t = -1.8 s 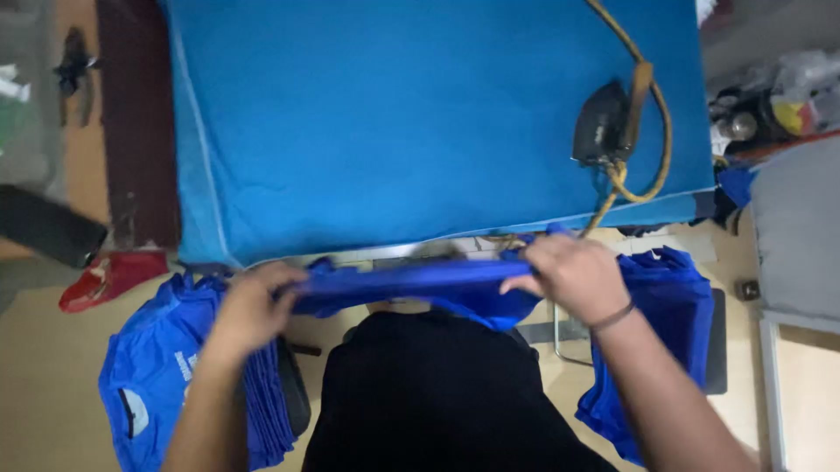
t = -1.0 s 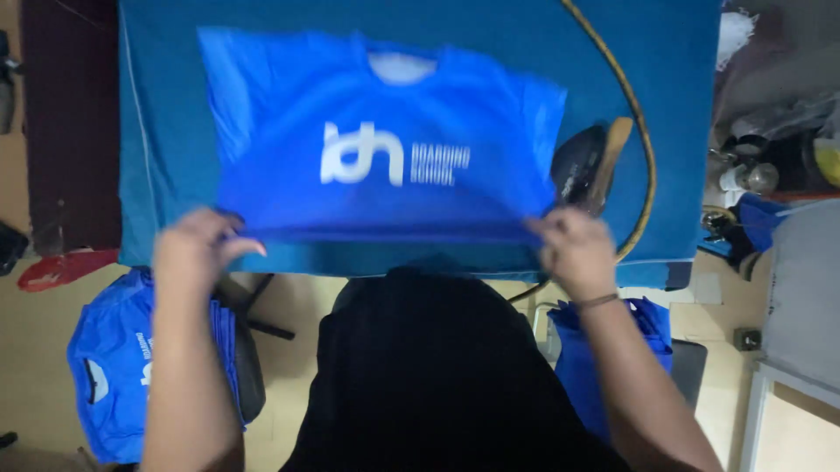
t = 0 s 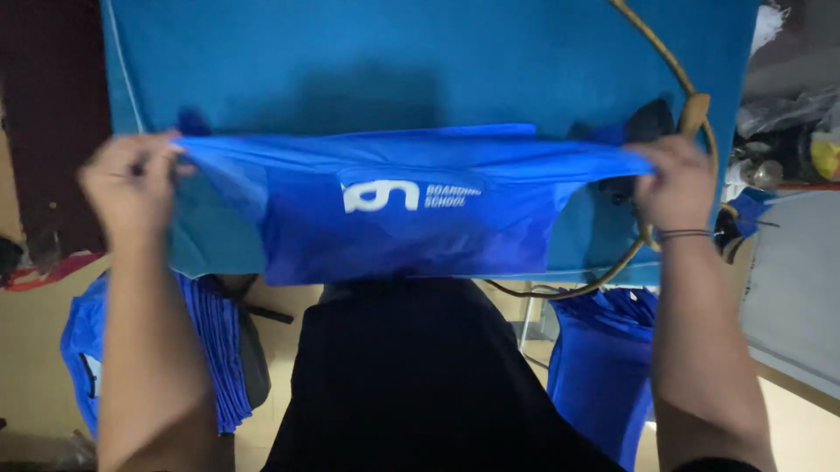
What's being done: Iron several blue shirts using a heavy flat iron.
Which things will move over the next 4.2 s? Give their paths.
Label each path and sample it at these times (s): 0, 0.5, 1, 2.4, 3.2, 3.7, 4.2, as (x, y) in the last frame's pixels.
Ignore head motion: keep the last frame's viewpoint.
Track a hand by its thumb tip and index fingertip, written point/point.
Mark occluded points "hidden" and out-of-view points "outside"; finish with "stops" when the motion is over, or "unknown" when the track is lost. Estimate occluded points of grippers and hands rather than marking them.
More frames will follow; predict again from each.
blue T-shirt with white logo: (409, 210) (418, 232) (428, 256) (392, 226) (402, 228) (393, 230) (406, 230)
flat iron with wooden handle: (656, 134) (656, 134) hidden (665, 130) (679, 153) stops

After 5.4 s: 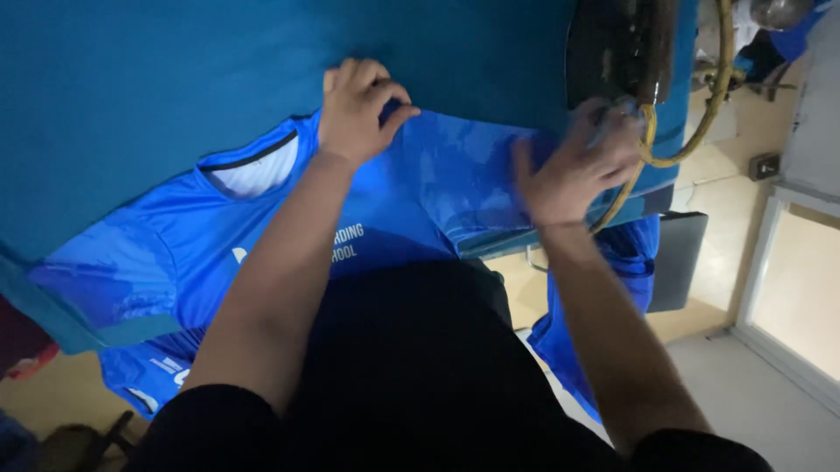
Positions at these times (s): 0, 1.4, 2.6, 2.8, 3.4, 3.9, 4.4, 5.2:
blue T-shirt with white logo: (308, 229) (272, 240) (282, 235) (286, 233) (286, 232) (267, 246) (234, 252) (198, 256)
flat iron with wooden handle: (619, 52) (477, 193) (320, 134) (306, 145) (209, 168) (153, 203) (157, 219) (80, 280)
left hand: (412, 116)/(398, 106) (422, 125)/(405, 116) (206, 167)/(194, 161) (197, 150)/(190, 149) (135, 181)/(121, 181) (36, 302)/(37, 312) (42, 275)/(58, 283) (83, 312)/(6, 285)
right hand: (529, 141)/(601, 105) (490, 221)/(485, 207) (329, 155)/(338, 141) (326, 173)/(327, 161) (218, 187)/(221, 180) (166, 215)/(170, 200) (163, 229)/(167, 217) (83, 284)/(89, 271)

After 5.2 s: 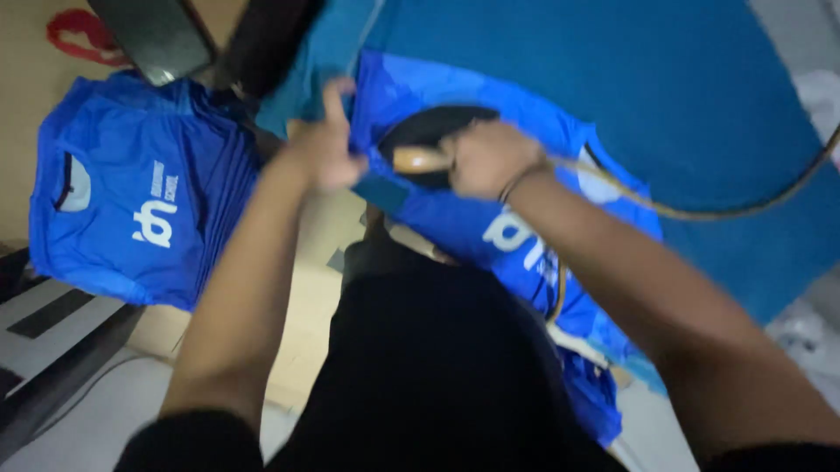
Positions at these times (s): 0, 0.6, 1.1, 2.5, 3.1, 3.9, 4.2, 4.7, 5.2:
blue T-shirt with white logo: (512, 210) (519, 213) (548, 223) (563, 231) (551, 227) (628, 118) (674, 93) (688, 92) (667, 109)
flat iron with wooden handle: (440, 147) (420, 130) (545, 165) (645, 242) (716, 358) (729, 336) stops
left hand: (360, 155)/(337, 80) (351, 168)/(333, 137) (438, 133)/(439, 76) (446, 131)/(444, 71) (445, 126)/(442, 67) unknown
right hand: (460, 158)/(457, 150) (425, 140)/(427, 129) (562, 177)/(567, 169) (674, 252)/(686, 253) (742, 371)/(764, 364) outside outside/(815, 168) (709, 233)/(716, 249) (649, 304)/(656, 310)

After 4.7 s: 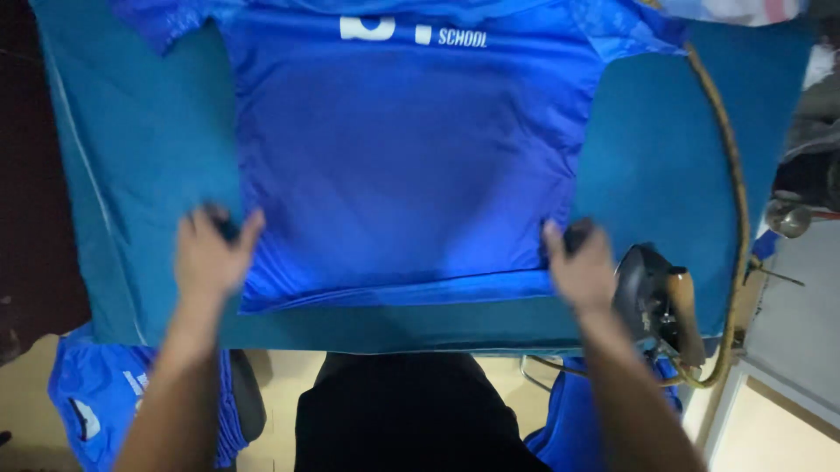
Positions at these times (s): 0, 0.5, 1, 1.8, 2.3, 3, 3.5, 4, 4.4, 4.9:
blue T-shirt with white logo: (409, 131) (408, 152) (426, 200) (452, 204) (466, 179) (447, 211) (405, 226) (410, 227) (403, 204) (359, 221)
flat iron with wooden handle: (654, 299) (654, 299) (654, 299) (492, 285) (578, 322) (589, 143) (565, 119) (546, 306) (429, 296) (346, 73)
left hand: (260, 213)/(215, 205) (250, 316)/(238, 304) (272, 346)/(236, 320) (447, 258)/(449, 244) (648, 134)/(642, 123) (578, 331)/(589, 313) (557, 395)/(587, 356) (351, 332)/(298, 315) (355, 329)/(306, 307) (335, 329)/(300, 307)
right hand: (551, 222)/(578, 225) (549, 308)/(562, 308) (586, 342)/(590, 336) (501, 313)/(520, 294) (584, 343)/(593, 343) (605, 138)/(611, 142) (572, 184)/(576, 170) (564, 327)/(557, 317) (443, 317)/(448, 306) (354, 83)/(366, 70)

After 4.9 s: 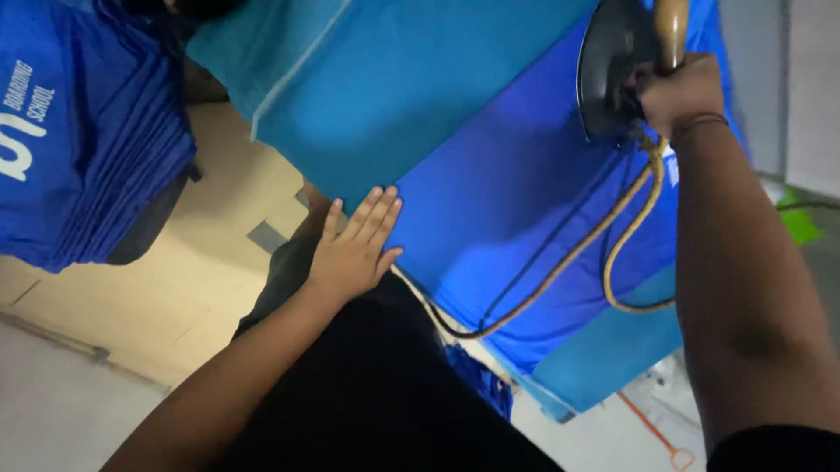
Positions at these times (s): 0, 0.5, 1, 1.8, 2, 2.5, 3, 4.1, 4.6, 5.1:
blue T-shirt with white logo: (551, 197) (545, 239) (533, 212) (591, 236) (570, 231) (591, 247) (584, 227) (578, 246) (563, 237) (564, 244)
flat iron with wooden handle: (627, 72) (651, 96) (485, 338) (640, 434) stops
left hand: (400, 247)/(396, 198) (397, 256)/(402, 205) (371, 228)/(372, 168) (352, 226)/(364, 217) (338, 234)/(350, 223) (442, 157)/(450, 143) (440, 150)/(450, 100) (445, 161)/(429, 123) (404, 159)/(376, 159) (391, 199)/(381, 182)
right hand: (633, 89)/(643, 90) (651, 108)/(655, 117) (503, 369)/(500, 354) (529, 414)/(543, 405) (518, 414)/(524, 407) (619, 416)/(607, 396) (564, 359)/(578, 356) (576, 380)/(587, 392) (550, 380)/(557, 385) (551, 388)/(567, 393)

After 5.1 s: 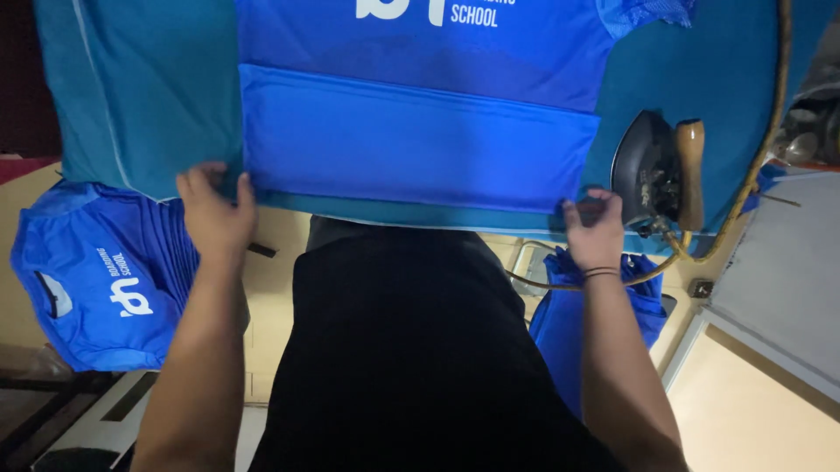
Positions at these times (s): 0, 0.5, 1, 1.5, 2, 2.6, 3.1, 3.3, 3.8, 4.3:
blue T-shirt with white logo: (423, 72) (419, 70) (412, 85) (424, 81) (434, 77) (421, 52) (435, 59) (435, 53) (449, 53) (441, 49)
flat iron with wooden handle: (656, 173) (656, 173) (560, 183) (570, 137) (547, 123) (420, 108) (323, 82) (315, 67) (619, 146) (691, 134)
left hand: (248, 177)/(228, 172) (308, 150)/(271, 103) (244, 94)/(231, 80) (254, 98)/(245, 97) (266, 93)/(254, 96) (264, 84)/(248, 75) (312, 182)/(288, 130) (317, 181)/(283, 127) (387, 159)/(380, 108) (563, 106)/(571, 102)
right hand: (565, 204)/(589, 194) (577, 167)/(638, 136) (601, 194)/(610, 155) (584, 162)/(585, 147) (559, 150)/(556, 145) (437, 136)/(442, 132) (340, 100)/(346, 98) (328, 89)/(332, 90) (627, 152)/(643, 140) (619, 202)/(625, 192)

